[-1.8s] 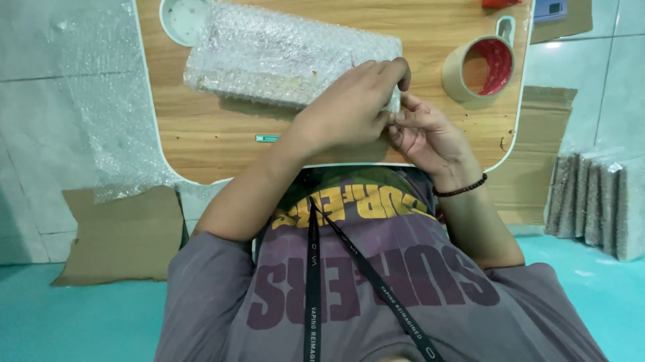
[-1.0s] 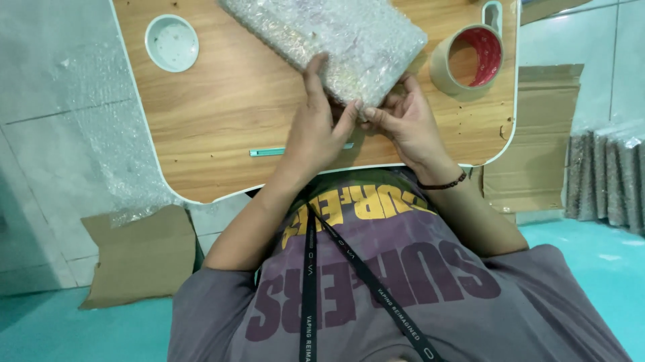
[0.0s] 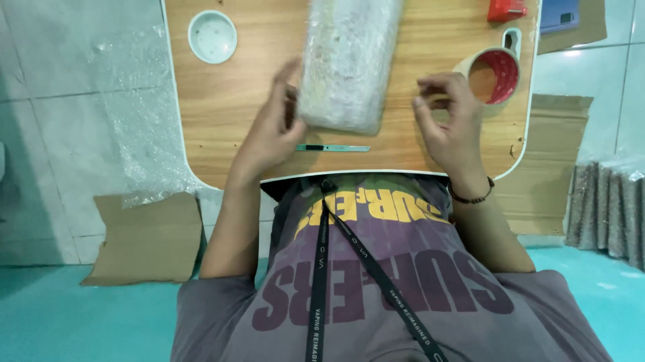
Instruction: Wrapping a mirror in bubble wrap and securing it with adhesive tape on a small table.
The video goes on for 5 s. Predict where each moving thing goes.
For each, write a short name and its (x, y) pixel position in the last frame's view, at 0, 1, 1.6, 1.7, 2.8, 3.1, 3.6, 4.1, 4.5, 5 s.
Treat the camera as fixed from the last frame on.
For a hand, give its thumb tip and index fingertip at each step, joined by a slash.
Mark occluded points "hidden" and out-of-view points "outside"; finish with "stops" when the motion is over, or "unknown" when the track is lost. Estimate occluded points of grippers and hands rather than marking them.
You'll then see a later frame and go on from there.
bubble-wrapped mirror: (349, 55) (335, 31) (348, 28) (340, 42) (340, 42) (340, 42) (340, 42) (354, 39) stops
clear packing tape roll with red core: (488, 78) (488, 78) (488, 78) (484, 74) (402, 53) (398, 88) (390, 115) (393, 133) (421, 123) (467, 109)
left hand: (299, 113)/(293, 56) (299, 30)/outside (326, 37)/outside (347, 37)/outside (387, 19)/(387, 19) (361, 52)/(358, 54) (327, 79)/(325, 77) (339, 90)/(339, 88) (382, 117)/(378, 117) (446, 94)/(442, 89)
right hand: (414, 101)/(420, 79) (461, 93)/(465, 79) (473, 91)/(520, 36) (458, 107)/(493, 33) (397, 95)/(457, 34) (389, 102)/(438, 26) (374, 131)/(390, 73) (380, 151)/(387, 92) (408, 149)/(418, 90) (454, 132)/(460, 88)

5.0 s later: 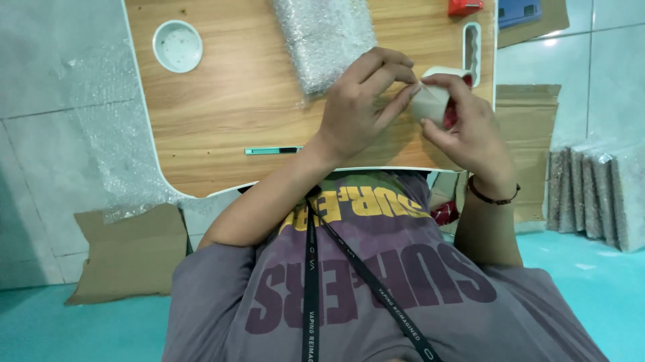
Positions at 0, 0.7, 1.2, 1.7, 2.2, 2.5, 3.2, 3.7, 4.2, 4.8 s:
bubble-wrapped mirror: (324, 35) (324, 35) (324, 35) (324, 35) (324, 35) (324, 35) (309, 39) (307, 34) (304, 42) (277, 37)
clear packing tape roll with red core: (435, 102) (428, 92) (432, 91) (467, 76) stops
left hand: (414, 88)/(410, 82) (410, 73)/(413, 39) (414, 75)/(414, 43) (357, 178)/(347, 174) (367, 193)/(367, 169) (358, 148)/(363, 123) (260, 34)/(274, 5) (304, 76)/(324, 40) (225, 16)/(220, 5) (221, 16)/(218, 8)
right hand: (428, 125)/(430, 82) (410, 111)/(442, 51) (421, 98)/(429, 70) (429, 89)/(451, 47) (402, 89)/(412, 60) (360, 75)/(371, 31) unknown

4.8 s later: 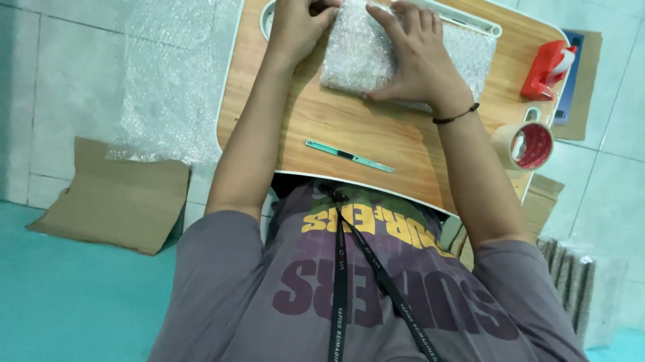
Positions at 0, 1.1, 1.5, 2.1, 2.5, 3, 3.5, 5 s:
bubble-wrapped mirror: (403, 56) (435, 66) (437, 63) (512, 79) (512, 79) (444, 77) (467, 83) (525, 92)
left hand: (333, 11)/(334, 3) (352, 14)/outside (382, 55)/(382, 7) (337, 112)/(344, 98) (309, 105)/(309, 102) (355, 94)/(339, 46) (378, 119)/(366, 65) (455, 167)/(483, 109)
right hand: (367, 96)/(369, 8) (457, 61)/(484, 31) (428, 82)/(451, 45) (494, 176)/(498, 175) (523, 163)/(547, 152) (466, 140)/(485, 120) (415, 140)/(443, 93) (490, 148)/(507, 127)

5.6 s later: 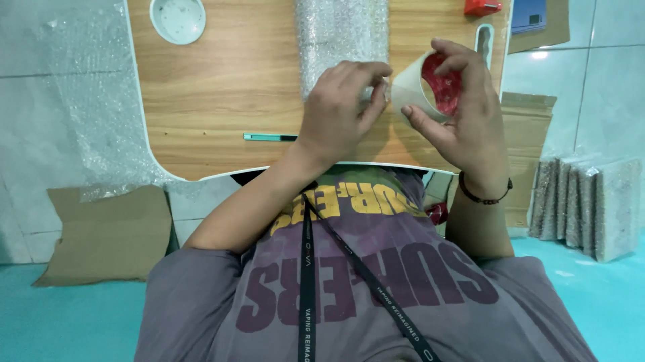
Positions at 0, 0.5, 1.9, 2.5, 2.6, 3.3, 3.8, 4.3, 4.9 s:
clear packing tape roll with red core: (427, 88) (331, 149) (360, 163) (344, 142) (346, 143) (368, 133) (389, 130) (383, 136) (382, 134)
left hand: (383, 90)/(387, 71) (303, 118)/(302, 113) (325, 108)/(331, 112) (287, 105)/(293, 107) (287, 104)/(293, 107) (322, 111)/(318, 114) (337, 110)/(333, 115) (344, 118)/(342, 121) (343, 117)/(340, 121)
right hand: (405, 108)/(433, 73) (430, 85)/(438, 93) (407, 130)/(405, 132) (366, 163)/(379, 120) (355, 168)/(364, 120) (371, 155)/(387, 126) (385, 142)/(408, 112) (386, 140)/(401, 108) (381, 136)/(396, 103)

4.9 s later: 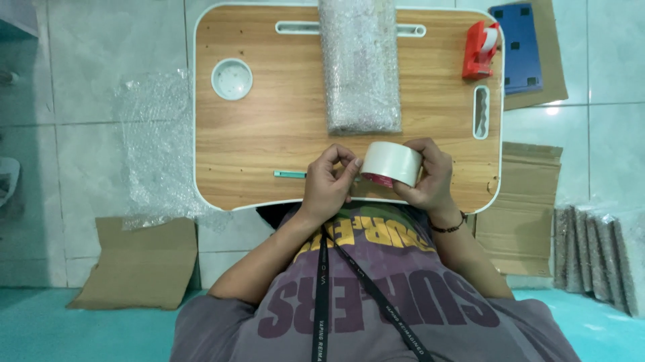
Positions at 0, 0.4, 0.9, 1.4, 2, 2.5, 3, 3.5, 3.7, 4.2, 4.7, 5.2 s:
clear packing tape roll with red core: (390, 165) (391, 165) (391, 165) (394, 168) (388, 167) (390, 175) (388, 169) (399, 176) (397, 175) (395, 169) (398, 168) (414, 152)
left hand: (359, 159)/(356, 163) (358, 160)/(357, 165) (360, 160)/(358, 164) (361, 165)/(361, 167) (356, 161)/(356, 163) (360, 167)/(359, 169) (354, 164)/(353, 167) (360, 168)/(360, 170) (360, 167)/(359, 169) (352, 154)/(353, 158) (359, 150)/(354, 152) (351, 131)/(345, 138)
right hand: (391, 176)/(403, 150) (392, 178)/(402, 152) (391, 177)/(404, 147) (393, 169)/(406, 139) (387, 171)/(397, 143) (400, 160)/(396, 146) (391, 168)/(387, 152) (401, 174)/(399, 161) (401, 173)/(398, 161) (396, 167)/(405, 168) (393, 174)/(401, 160) (418, 159)/(400, 128)

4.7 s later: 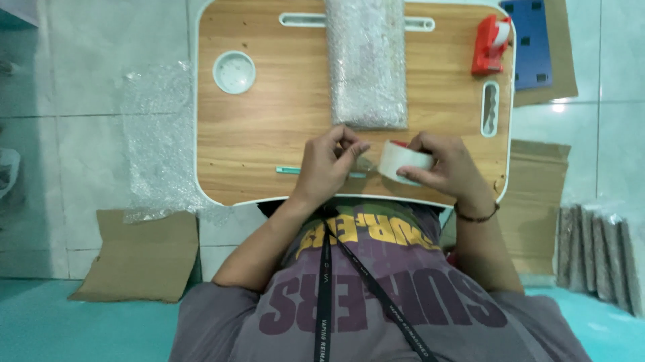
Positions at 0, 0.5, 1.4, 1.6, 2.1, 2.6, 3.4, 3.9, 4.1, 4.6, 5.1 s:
bubble-wrapped mirror: (367, 56) (367, 56) (367, 56) (367, 56) (367, 56) (367, 56) (367, 56) (367, 56) (367, 56) (372, 93) (366, 95)
clear packing tape roll with red core: (406, 163) (423, 146) (447, 141) (451, 139) (454, 137) (453, 137) (445, 141) (445, 140) (448, 142) (448, 141) (434, 140)
left hand: (367, 143)/(361, 145) (359, 124)/(353, 131) (343, 126)/(339, 135) (340, 124)/(336, 131) (337, 124)/(333, 121) (336, 123)/(333, 128) (333, 121)/(329, 128) (329, 126)/(328, 129) (322, 114)/(329, 129) (345, 122)/(332, 128) (373, 98)/(383, 67)
right hand: (401, 169)/(410, 154) (427, 154)/(410, 122) (432, 143)/(428, 115) (433, 135)/(432, 120) (438, 122)/(437, 123) (432, 122)/(436, 121) (417, 118)/(437, 121) (419, 120)/(429, 121) (422, 124)/(428, 122) (420, 131)/(421, 128) (416, 138)/(407, 124)

